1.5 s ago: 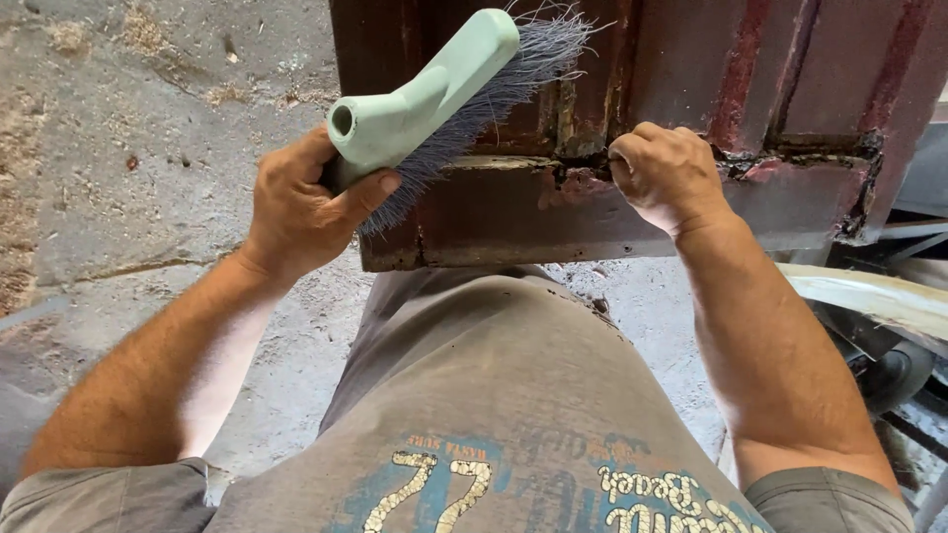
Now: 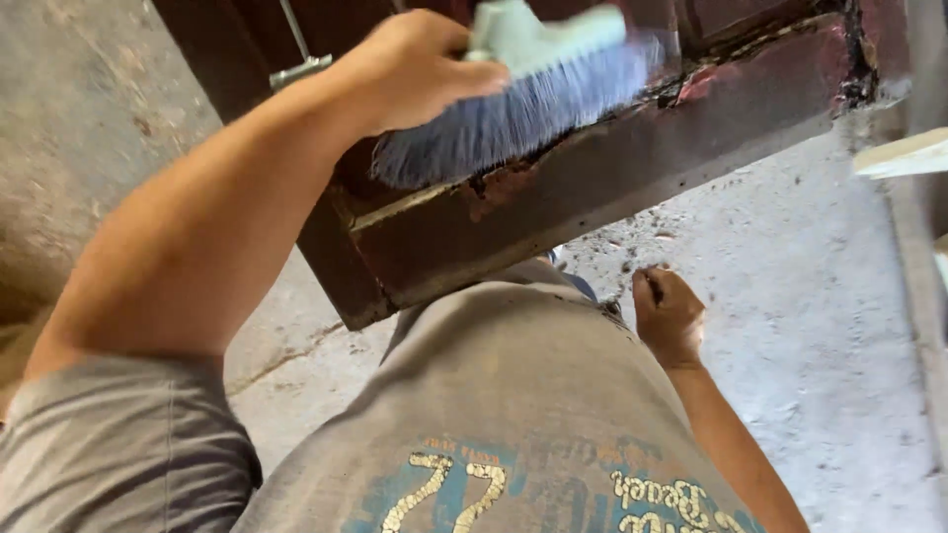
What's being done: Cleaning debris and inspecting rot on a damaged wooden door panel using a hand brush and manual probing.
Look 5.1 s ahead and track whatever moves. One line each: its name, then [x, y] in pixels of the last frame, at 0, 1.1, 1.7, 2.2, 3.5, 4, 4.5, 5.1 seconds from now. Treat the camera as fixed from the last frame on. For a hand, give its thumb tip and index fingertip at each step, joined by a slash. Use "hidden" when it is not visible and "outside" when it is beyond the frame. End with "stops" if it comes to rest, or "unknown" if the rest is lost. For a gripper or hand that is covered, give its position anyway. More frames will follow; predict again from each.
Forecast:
pale green brush with blue bristles: [530, 81] [529, 3] [527, 102] [362, 67] [608, 140] outside outside [924, 124]
left hand: [499, 75]/[477, 86] [526, 44]/[497, 32] [475, 148]/[462, 112] [356, 111]/[335, 87] [556, 175]/[553, 130] [712, 14]/outside [877, 4]/outside [884, 146]/[868, 110]
right hand: [644, 272]/[642, 293] [660, 348]/[647, 328] [657, 320]/[660, 312] [650, 328]/[648, 318] [662, 306]/[663, 300] [751, 265]/[743, 266] [744, 287]/[733, 285] [762, 280]/[750, 276]

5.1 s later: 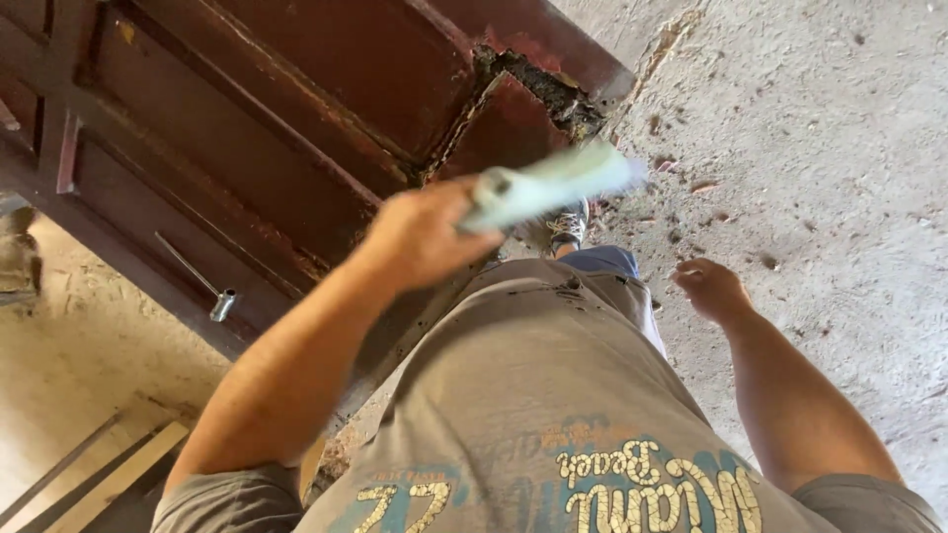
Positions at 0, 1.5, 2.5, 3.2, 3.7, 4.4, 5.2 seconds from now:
pale green brush with blue bristles: [545, 187] [311, 183] [339, 132] [319, 116] [362, 188] [414, 190] [362, 165]
left hand: [499, 237]/[480, 206] [316, 221]/[309, 218] [304, 155]/[325, 153] [271, 151]/[274, 115] [320, 202]/[322, 183] [370, 212]/[378, 186] [326, 205]/[331, 179]
right hand: [677, 279]/[676, 271] [684, 262]/[685, 252] [679, 291]/[682, 291] [615, 323]/[620, 320] [636, 343]/[646, 333] [645, 331]/[650, 330] [633, 321]/[636, 318]

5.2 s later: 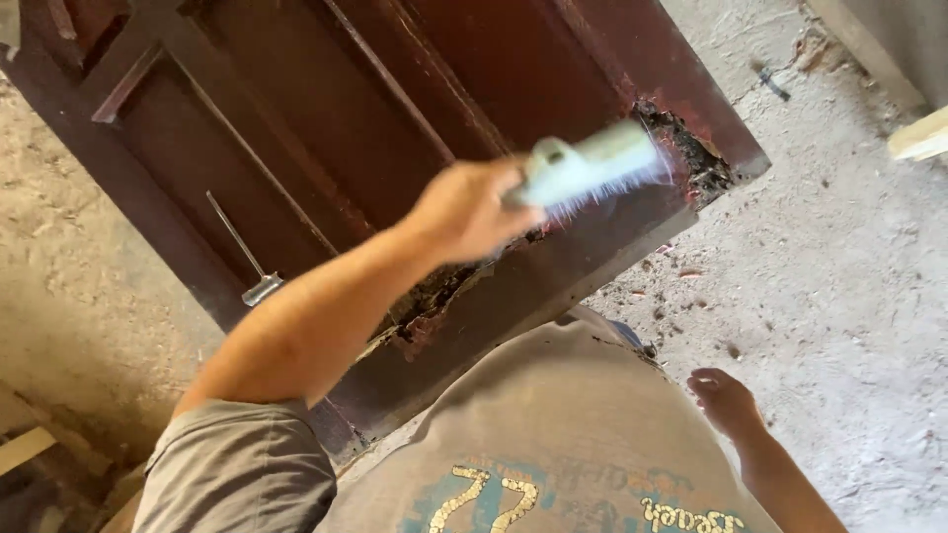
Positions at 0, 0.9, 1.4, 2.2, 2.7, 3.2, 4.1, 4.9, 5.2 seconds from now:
pale green brush with blue bristles: [581, 173] [573, 211] [376, 85] [397, 180] [274, 174] [251, 189] [275, 225] stops
left hand: [531, 203]/[528, 180] [525, 253]/[525, 219] [361, 145]/[329, 100] [364, 231]/[360, 215] [264, 202]/[265, 189] [225, 213]/[221, 199] [487, 306]/[470, 288] [518, 172]/[476, 153] [517, 162]/[484, 147]
right hand: [691, 380]/[689, 378] [686, 402]/[680, 383] [681, 375]/[681, 373] [669, 379]/[674, 374] [656, 404]/[657, 389] [681, 413]/[688, 375] [865, 337]/[860, 337] [885, 278]/[870, 272] outside

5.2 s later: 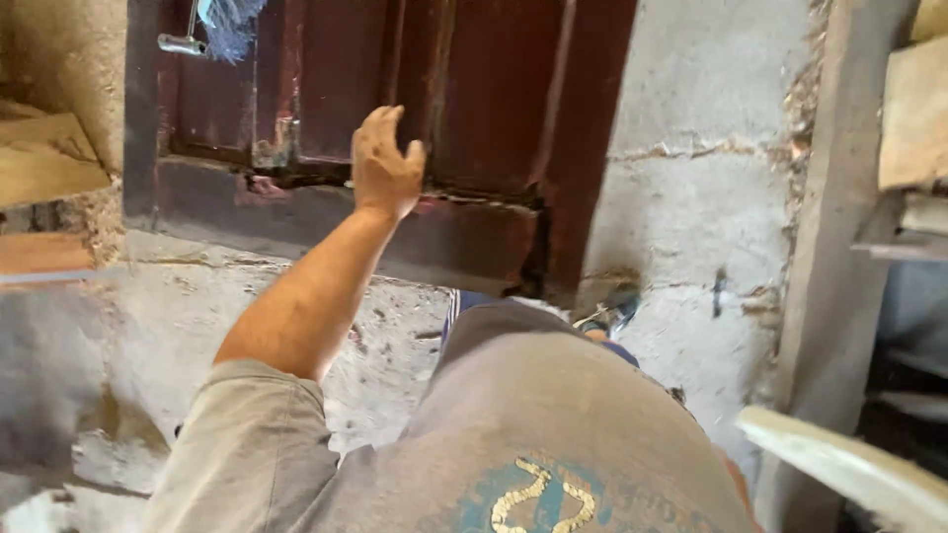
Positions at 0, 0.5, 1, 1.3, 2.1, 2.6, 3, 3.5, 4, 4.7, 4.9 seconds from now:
left hand: [416, 141]/[399, 106] [417, 146]/[403, 120] [429, 140]/[404, 119] [645, 191]/[651, 197] [628, 235]/[610, 224] [571, 183]/[531, 207] [557, 250]/[537, 265] [572, 204]/[537, 219] [559, 326]/[537, 342] [578, 320]/[557, 324] [568, 296]/[543, 302]
right hand: [701, 455]/[700, 450] [858, 349]/[851, 344] [877, 205]/[870, 200] [910, 87]/[896, 84] [687, 82]/[670, 76] [512, 27]/[510, 32] [511, 36]/[507, 40] [512, 50]/[505, 49] [518, 63]/[510, 54] [505, 63]/[506, 49] [504, 62]/[505, 47]

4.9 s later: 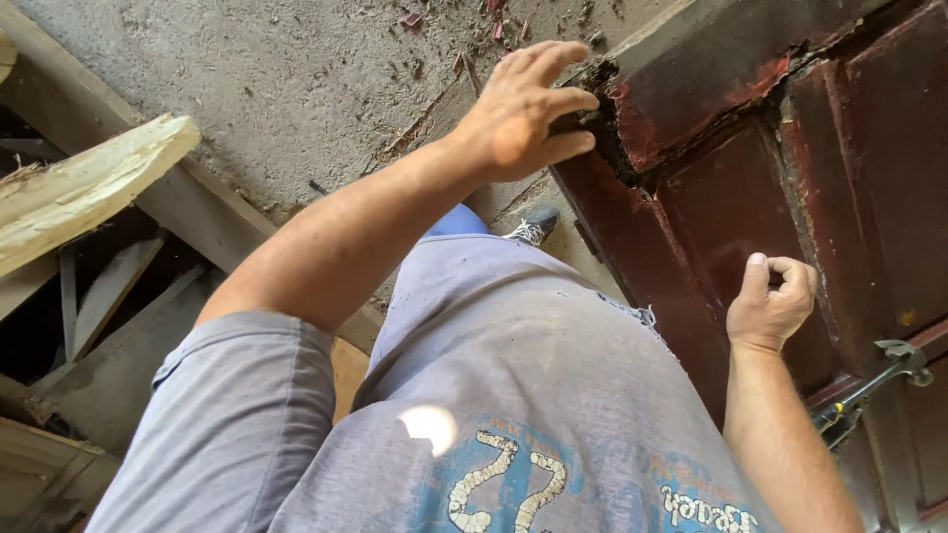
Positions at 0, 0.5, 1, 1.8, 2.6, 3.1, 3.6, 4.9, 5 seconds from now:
left hand: [591, 144]/[597, 107] [568, 83]/[537, 62] [508, 135]/[498, 138] [596, 193]/[587, 197] [593, 199]/[580, 199] [604, 195]/[597, 195] [600, 194]/[588, 198] [600, 195]/[588, 197] [600, 194]/[592, 192]
right hand: [759, 260]/[763, 269] [762, 261]/[764, 271] [766, 257]/[768, 270] [779, 256]/[778, 273] [829, 246]/[842, 238] [817, 195]/[875, 172] [822, 175]/[880, 162] [795, 170]/[867, 155] [792, 171]/[865, 152]

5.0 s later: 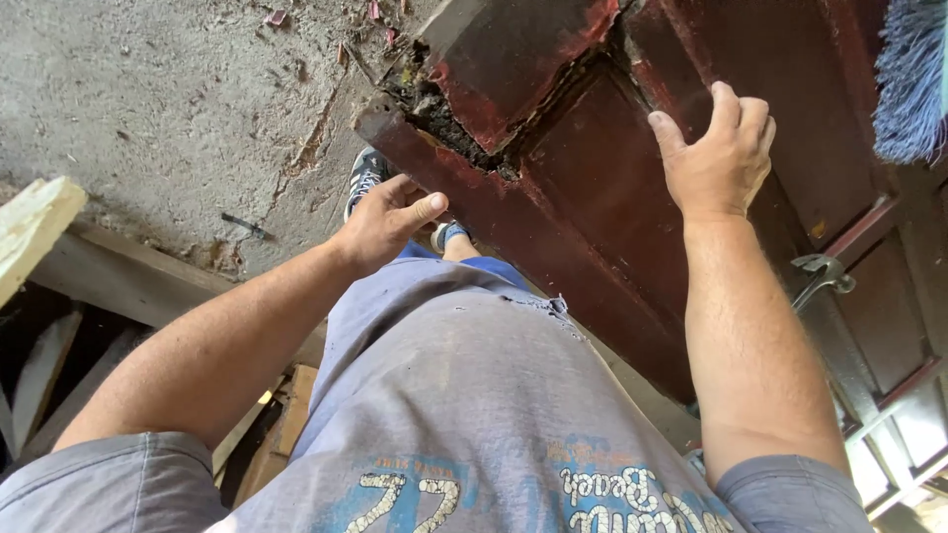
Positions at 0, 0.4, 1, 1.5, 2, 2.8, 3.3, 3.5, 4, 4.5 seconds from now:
right hand: [656, 119]/[720, 85] [659, 120]/[711, 72] [637, 87]/[699, 70] [635, 86]/[693, 49] [641, 69]/[694, 48] [630, 86]/[698, 47] [664, 104]/[699, 57] [658, 92]/[671, 50] [636, 71]/[631, 79] [580, 145]/[582, 150]

